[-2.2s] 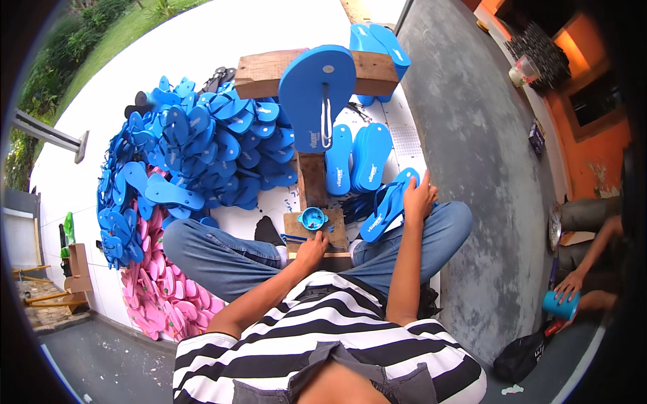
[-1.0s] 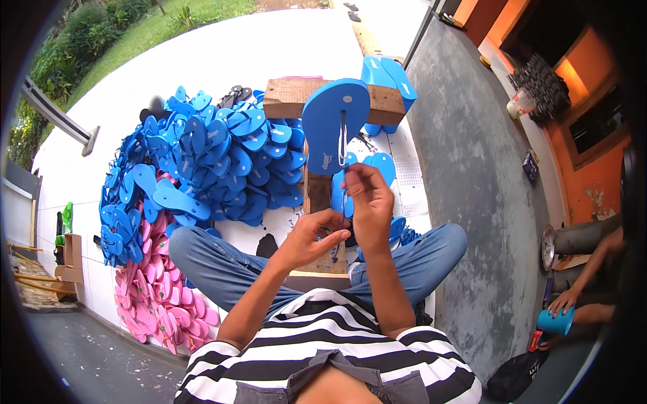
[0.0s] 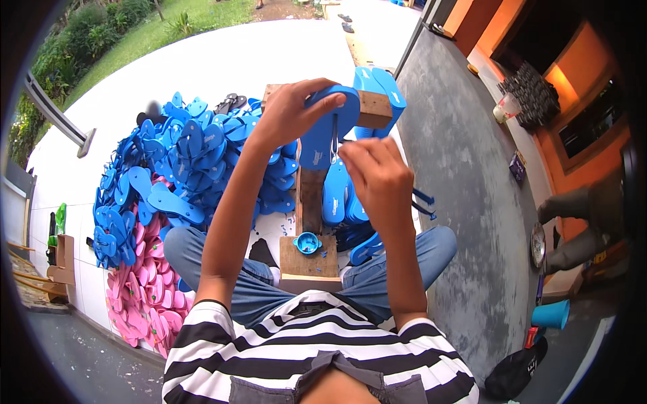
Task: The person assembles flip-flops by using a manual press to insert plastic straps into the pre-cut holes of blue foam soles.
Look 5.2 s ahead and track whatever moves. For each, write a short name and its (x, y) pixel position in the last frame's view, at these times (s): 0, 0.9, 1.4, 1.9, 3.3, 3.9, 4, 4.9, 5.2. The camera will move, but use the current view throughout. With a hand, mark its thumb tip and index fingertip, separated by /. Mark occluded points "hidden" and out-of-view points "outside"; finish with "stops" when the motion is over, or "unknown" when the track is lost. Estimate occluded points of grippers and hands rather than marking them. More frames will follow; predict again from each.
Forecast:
blue foam sole: (326, 126) (328, 239) (319, 204) (303, 203) (346, 120) (342, 125) stops
dark blue plastic strap: (412, 195) (340, 271) (328, 252) (309, 234) (333, 187) (330, 195) (331, 198) (323, 194) (324, 193)
left hand: (343, 99)/(334, 91) (337, 237)/(331, 219) (329, 197)/(322, 176) (295, 210)/(278, 187) (330, 114)/(319, 113) (330, 215)/(328, 210) (327, 224)/(325, 221) (318, 191)/(318, 197) (315, 179)/(317, 179)
right hand: (345, 156)/(348, 151) (346, 228)/(347, 214) (329, 211)/(328, 215) (343, 202)/(319, 206) (343, 128)/(377, 102) (331, 208)/(337, 204) (337, 216)/(339, 214) (339, 186)/(329, 180) (340, 181)/(328, 177)

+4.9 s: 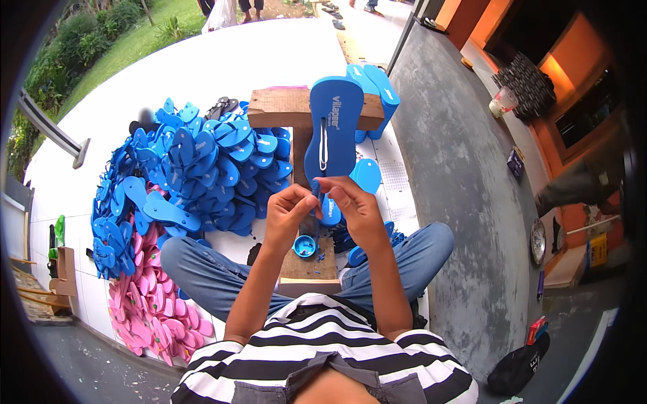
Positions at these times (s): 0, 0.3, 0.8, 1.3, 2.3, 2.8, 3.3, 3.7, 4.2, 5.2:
blue foam sole: (333, 131) (333, 131) (333, 126) (334, 145) (332, 126) (334, 150) (329, 278) (306, 259) (301, 228) (307, 183)
dark blue plastic strap: (316, 200) (316, 200) (323, 182) (318, 204) (306, 198) (310, 206) (306, 234) (304, 246) (302, 263) hidden
left hand: (311, 197)/(312, 203) (307, 186)/(309, 185) (313, 95)/(306, 84) (326, 139)/(318, 132) (320, 118)/(317, 104) (335, 127)/(348, 126) (319, 253)/(326, 251) (297, 223)/(295, 223) (303, 223)/(294, 207) (332, 191)/(294, 157)
right hand: (332, 192)/(321, 186) (332, 188)/(320, 183) (334, 171)/(333, 171) (333, 173)/(335, 168) (330, 154)/(332, 151) (346, 148)/(361, 114) (317, 268)/(324, 239) (298, 255)/(310, 251) (317, 247)/(318, 240) (327, 198)/(341, 185)

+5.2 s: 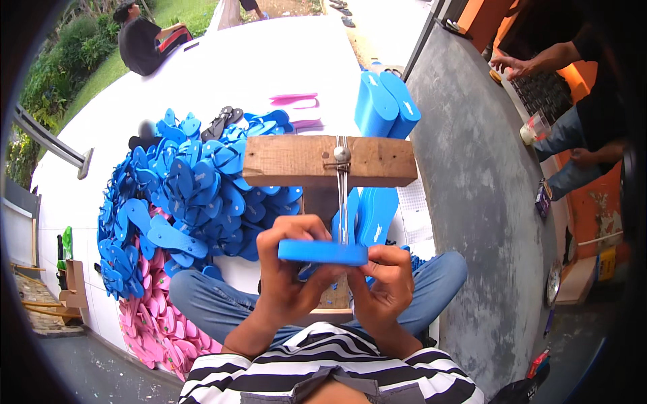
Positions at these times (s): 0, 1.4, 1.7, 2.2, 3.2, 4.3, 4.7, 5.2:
blue foam sole: (321, 254) (323, 182) (323, 182) (322, 184) (319, 245) (304, 276) (313, 282) (320, 277)
dark blue plastic strap: hidden (362, 253) (345, 257) (334, 248) hidden (300, 306) (312, 295) (323, 285)
left hand: (350, 272)/(305, 242) (346, 266)/(347, 262) (315, 248)/(316, 245) (328, 158)/(316, 133) (324, 270)/(309, 252) (313, 281)/(296, 261) (311, 282)/(304, 264) (311, 272)/(318, 254)
right hand: (343, 266)/(360, 260) (378, 251)/(373, 240) (372, 232)/(354, 243) (344, 251)/(337, 260) (348, 266)/(346, 240) (320, 288)/(321, 270) (320, 285)/(318, 269) (403, 245)/(403, 240)

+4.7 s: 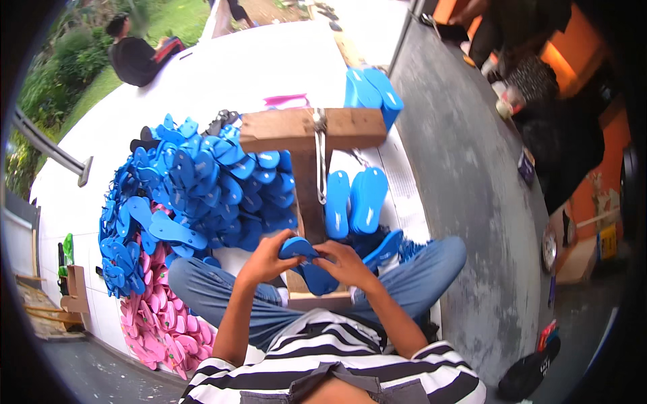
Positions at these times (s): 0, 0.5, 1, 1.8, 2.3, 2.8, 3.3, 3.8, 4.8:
blue flip-flop with strap: (383, 249) (380, 255) (381, 261) (366, 236) (354, 258) (326, 262) (319, 249) (285, 239) (211, 157)
blue foam sole: (308, 265) (316, 262) (332, 265) (316, 237) (312, 241) (297, 227) (313, 249) (306, 248) (214, 159)
dark blue plastic strap: (306, 271) (317, 265) (336, 267) (318, 232) (309, 226) (299, 224) hidden hidden hidden
left hand: (305, 259)/(298, 242) (306, 253)/(311, 235) (313, 264)/(323, 246) (307, 268)/(311, 239) (304, 255)/(316, 250) (306, 269)/(300, 248) (304, 272)/(304, 248) (306, 279)/(304, 261) (214, 165)/(208, 175)
right hand: (314, 264)/(311, 249) (397, 231)/(396, 227) (396, 251)/(398, 241) (406, 255)/(410, 252) (392, 290)/(403, 283) (356, 279)/(356, 279) (349, 267)/(346, 269) (323, 248)/(325, 250) (332, 252)/(331, 250)

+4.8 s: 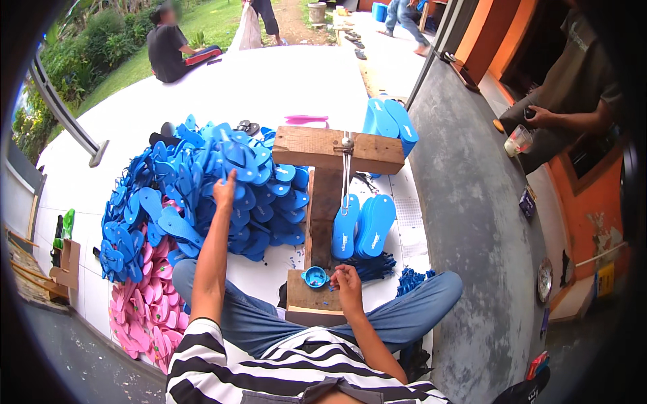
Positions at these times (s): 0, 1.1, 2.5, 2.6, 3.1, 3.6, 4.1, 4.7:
blue foam sole: (346, 226) (347, 221) (347, 230) (344, 232) (335, 236) (338, 230) (340, 220) (318, 164)
left hand: (236, 170)/(227, 179) (332, 279)/(336, 263) (341, 240)/(337, 222) (342, 239)/(334, 219) (340, 231)/(327, 213) (348, 212)/(335, 184) (345, 215)/(332, 189) (332, 169)/(325, 136)
right hand: (337, 270)/(336, 268) (338, 243)/(354, 229) (357, 238)/(368, 223) (356, 237)/(367, 224) (349, 234)/(363, 216) (355, 223)/(371, 200) (349, 226)/(369, 206) (369, 197)/(386, 193)

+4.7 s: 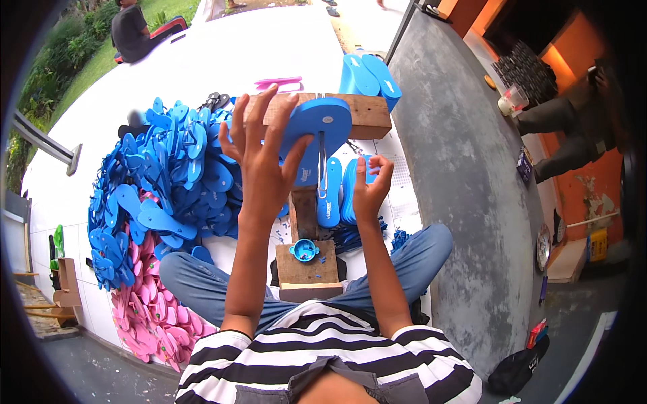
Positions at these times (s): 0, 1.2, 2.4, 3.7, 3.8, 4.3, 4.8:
blue foam sole: (354, 188) (329, 222) (326, 140) stops
dark blue plastic strap: hidden hidden hidden hidden hidden (356, 227) (397, 227)
left hand: (307, 138)/(294, 101) (319, 233)/(309, 209) (307, 183)/(292, 173) (311, 238)/(310, 234) (309, 238)/(309, 234) (310, 239)/(311, 235) (335, 242)/(335, 234)
right hand: (353, 161)/(371, 156) (343, 229)/(358, 220) (315, 185)/(335, 163) (344, 241)/(346, 232) (344, 240)/(346, 233) (346, 235)/(345, 235) (402, 221)/(400, 217)

